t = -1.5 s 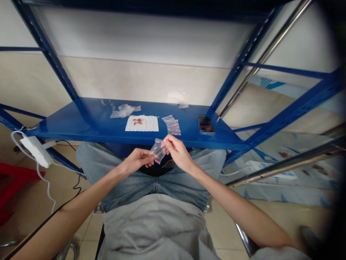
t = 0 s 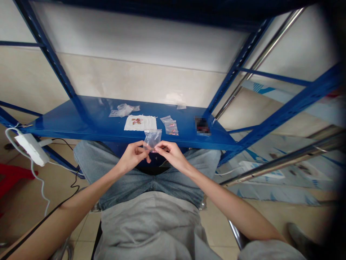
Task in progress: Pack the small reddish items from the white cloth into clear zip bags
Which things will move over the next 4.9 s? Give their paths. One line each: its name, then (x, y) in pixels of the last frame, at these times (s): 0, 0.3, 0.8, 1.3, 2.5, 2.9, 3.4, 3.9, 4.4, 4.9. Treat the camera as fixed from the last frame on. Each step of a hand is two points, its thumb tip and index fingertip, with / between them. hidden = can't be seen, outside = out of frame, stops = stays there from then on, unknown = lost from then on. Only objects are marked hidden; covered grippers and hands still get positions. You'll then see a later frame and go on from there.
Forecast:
clear zip bag with reddish items: (152, 140) (151, 141) (150, 144) (148, 151) (150, 144) (153, 147) (152, 149) (152, 153) stops
left hand: (153, 150)/(152, 150) (153, 152)/(151, 153) (156, 154)/(154, 157) (156, 157)/(153, 159) (153, 151)/(151, 147) (153, 154)/(155, 148) (150, 145)/(153, 150) (148, 142)/(147, 144) (147, 143)/(144, 147) (147, 142)/(147, 144)
right hand: (155, 148)/(154, 150) (155, 148)/(153, 146) (154, 149)/(154, 150) (153, 151)/(153, 153) (155, 153)/(154, 148) (157, 144)/(153, 142) (159, 143)/(158, 147) (159, 143)/(158, 152) (156, 146)/(157, 153) (156, 147)/(155, 155)

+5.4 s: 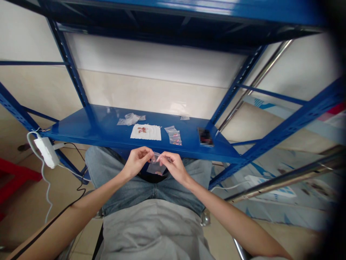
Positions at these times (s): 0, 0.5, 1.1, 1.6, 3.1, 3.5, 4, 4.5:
clear zip bag with reddish items: (157, 165) (158, 168) (159, 178) (166, 182) (175, 135) stops
left hand: (155, 153)/(154, 155) (156, 155)/(155, 158) (161, 165)/(158, 171) (161, 170)/(156, 178) (160, 168)/(146, 174) (161, 179)/(152, 184) (149, 174)/(147, 177) (149, 169)/(146, 173)
right hand: (160, 156)/(159, 163) (161, 157)/(161, 166) (160, 165)/(165, 172) (172, 173)/(178, 179) (179, 128)/(180, 131) (169, 122)/(166, 119) (138, 118)/(139, 117) unknown

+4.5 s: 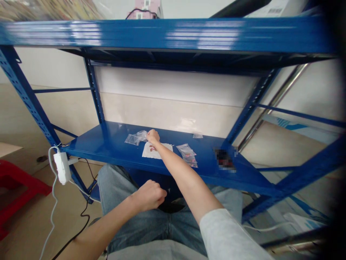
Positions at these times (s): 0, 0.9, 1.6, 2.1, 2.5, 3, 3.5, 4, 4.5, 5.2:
clear zip bag: hidden (167, 191) (163, 186) hidden hidden hidden hidden hidden hidden (156, 181)
left hand: (161, 197)/(158, 201) (175, 185)/(181, 198) (166, 187)/(170, 186) (159, 191)/(164, 191) (167, 201)/(171, 201) (167, 199)/(176, 190) (167, 202)/(171, 199) (170, 207)/(174, 201) (169, 207)/(173, 203) (159, 183)/(159, 184)

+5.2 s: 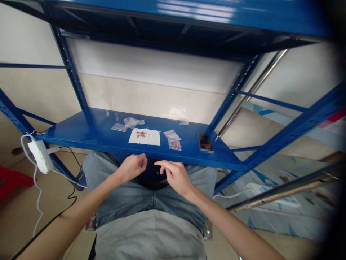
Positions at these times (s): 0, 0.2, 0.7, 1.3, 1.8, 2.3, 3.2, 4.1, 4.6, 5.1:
clear zip bag: (142, 163) (142, 162) (140, 159) (138, 156) (138, 156) (136, 157) stops
small reddish item: hidden hidden hidden (143, 133) (134, 145) hidden hidden hidden hidden hidden
small reddish item: hidden hidden hidden hidden hidden hidden (142, 134) (134, 149) hidden hidden
left hand: (145, 164)/(144, 166) (145, 163)/(144, 165) (143, 161)/(143, 162) (146, 157)/(142, 159) (146, 154)/(141, 158) (145, 153)/(141, 155) (146, 153)/(141, 155) (143, 153)/(139, 157) (145, 152)/(140, 154) (145, 151)/(140, 154)
right hand: (167, 168)/(154, 165) (162, 158)/(155, 163) (149, 129)/(147, 129) (145, 133)/(146, 133) (135, 143)/(136, 144) (144, 131)/(143, 133) (143, 135)/(144, 135) (135, 148)/(134, 151) (145, 130)/(145, 131) (142, 135)/(142, 136)

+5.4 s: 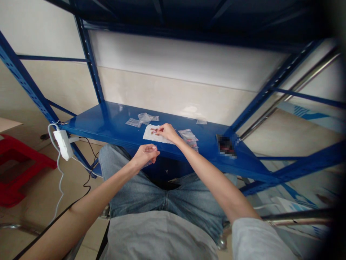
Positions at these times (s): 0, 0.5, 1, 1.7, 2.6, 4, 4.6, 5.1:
clear zip bag: (151, 156) (151, 155) (151, 157) (151, 155) (151, 156) (179, 166) (175, 160) (174, 168)
small reddish item: (156, 131) (152, 132) (150, 143) hidden hidden hidden hidden hidden
left hand: (162, 151)/(156, 153) (162, 150)/(156, 152) (162, 151)/(156, 155) (161, 150)/(156, 152) (162, 152)/(156, 154) (177, 176)/(180, 174) (176, 171)/(173, 172) (176, 171)/(174, 168)
right hand: (156, 134)/(157, 134) (152, 130)/(152, 133) (150, 143)/(150, 147) (157, 134)/(157, 135) (156, 132)/(156, 133) (188, 158)/(190, 168) (177, 165)/(179, 150) (181, 160)/(176, 162)

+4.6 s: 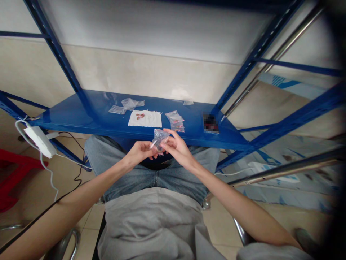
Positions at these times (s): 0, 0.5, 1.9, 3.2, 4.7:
clear zip bag: (159, 141) (159, 148) (155, 147) (157, 154) (157, 160)
left hand: (160, 151)/(159, 152) (160, 150)/(160, 148) (152, 139)/(151, 144) (158, 145)/(156, 149) (158, 148)/(157, 152)
right hand: (162, 145)/(163, 130) (164, 140)/(161, 142) (164, 141)/(164, 143) (159, 145)/(158, 148) (157, 149)/(158, 153)

